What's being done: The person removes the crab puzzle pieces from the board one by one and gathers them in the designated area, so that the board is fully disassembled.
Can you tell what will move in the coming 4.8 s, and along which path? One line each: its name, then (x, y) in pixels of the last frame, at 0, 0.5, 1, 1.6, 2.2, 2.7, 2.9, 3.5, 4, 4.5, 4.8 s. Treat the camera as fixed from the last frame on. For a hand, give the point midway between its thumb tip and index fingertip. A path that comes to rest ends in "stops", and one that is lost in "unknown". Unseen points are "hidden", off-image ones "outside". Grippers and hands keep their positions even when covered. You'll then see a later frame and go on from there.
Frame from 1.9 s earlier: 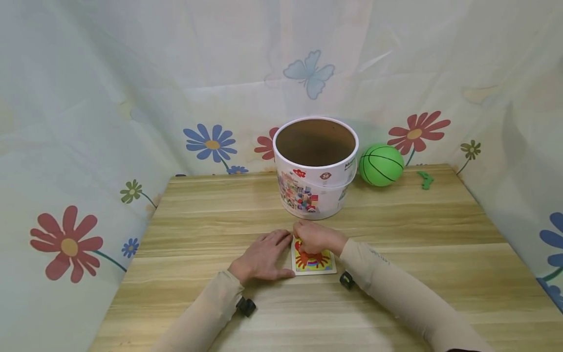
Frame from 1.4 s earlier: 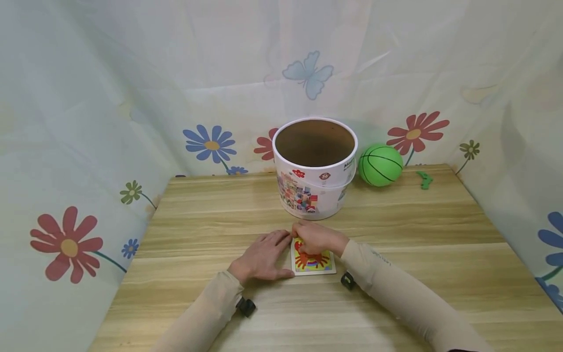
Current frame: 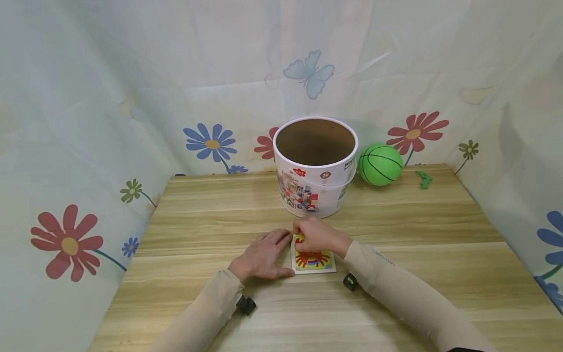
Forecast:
yellow puzzle piece with red crab claw: (300, 239) (307, 236) (318, 235) (331, 233) (340, 233) (342, 235) (342, 235) (343, 235) hidden hidden hidden
right hand: (291, 240) (298, 238) (309, 236) (322, 235) (331, 235) (335, 236) (335, 235) (332, 235) (318, 233) (308, 236) (304, 238)

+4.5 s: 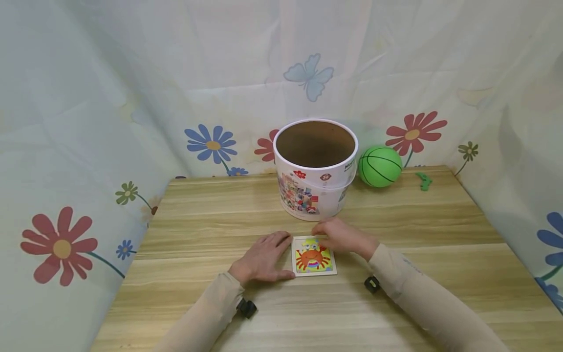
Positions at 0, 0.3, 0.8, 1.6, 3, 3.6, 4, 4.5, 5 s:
yellow puzzle piece with crab eyes: (311, 243) (311, 243) (311, 243) (310, 243) (310, 241) (313, 240) (317, 237) (324, 236) (330, 234)
right hand: (308, 238) (304, 240) (298, 245) (297, 247) (301, 242) (302, 240) (307, 237) (316, 235) (322, 234)

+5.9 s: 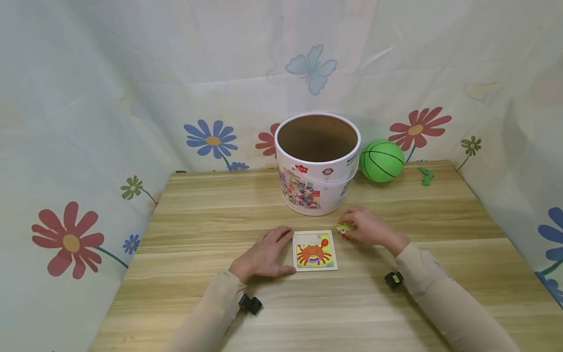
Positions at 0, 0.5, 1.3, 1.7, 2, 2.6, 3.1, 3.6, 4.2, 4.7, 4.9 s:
yellow puzzle piece with crab eyes: (343, 229) (353, 230) (360, 231) (361, 231) (361, 231) (361, 231) (360, 231) hidden hidden hidden hidden
right hand: (335, 228) (345, 228) (352, 230) (352, 229) (352, 230) (351, 230) (350, 230) (342, 227) (328, 229) (319, 234) (316, 236)

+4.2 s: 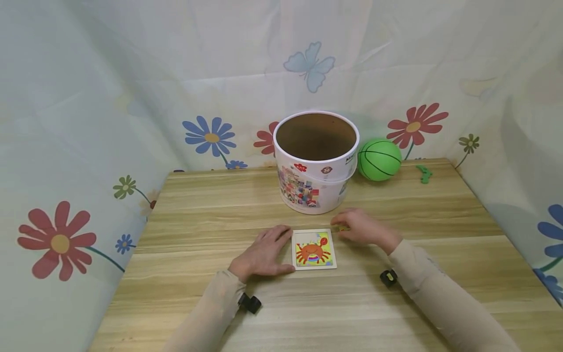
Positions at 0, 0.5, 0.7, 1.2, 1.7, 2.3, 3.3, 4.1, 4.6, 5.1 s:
right hand: (327, 228) (318, 233) (315, 235) stops

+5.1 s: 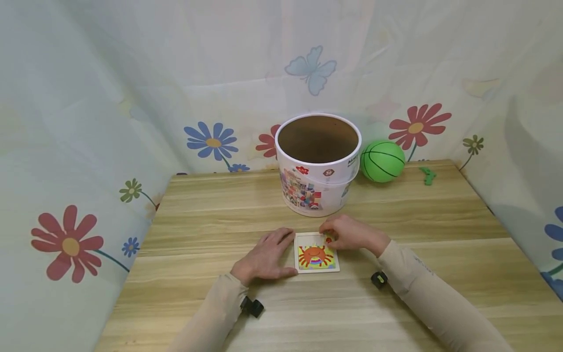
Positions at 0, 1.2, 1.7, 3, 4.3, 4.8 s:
yellow puzzle piece with red claw and blue patch: (330, 239) (349, 225) (363, 223) (383, 231) stops
right hand: (317, 238) (338, 224) (349, 221) (372, 229) stops

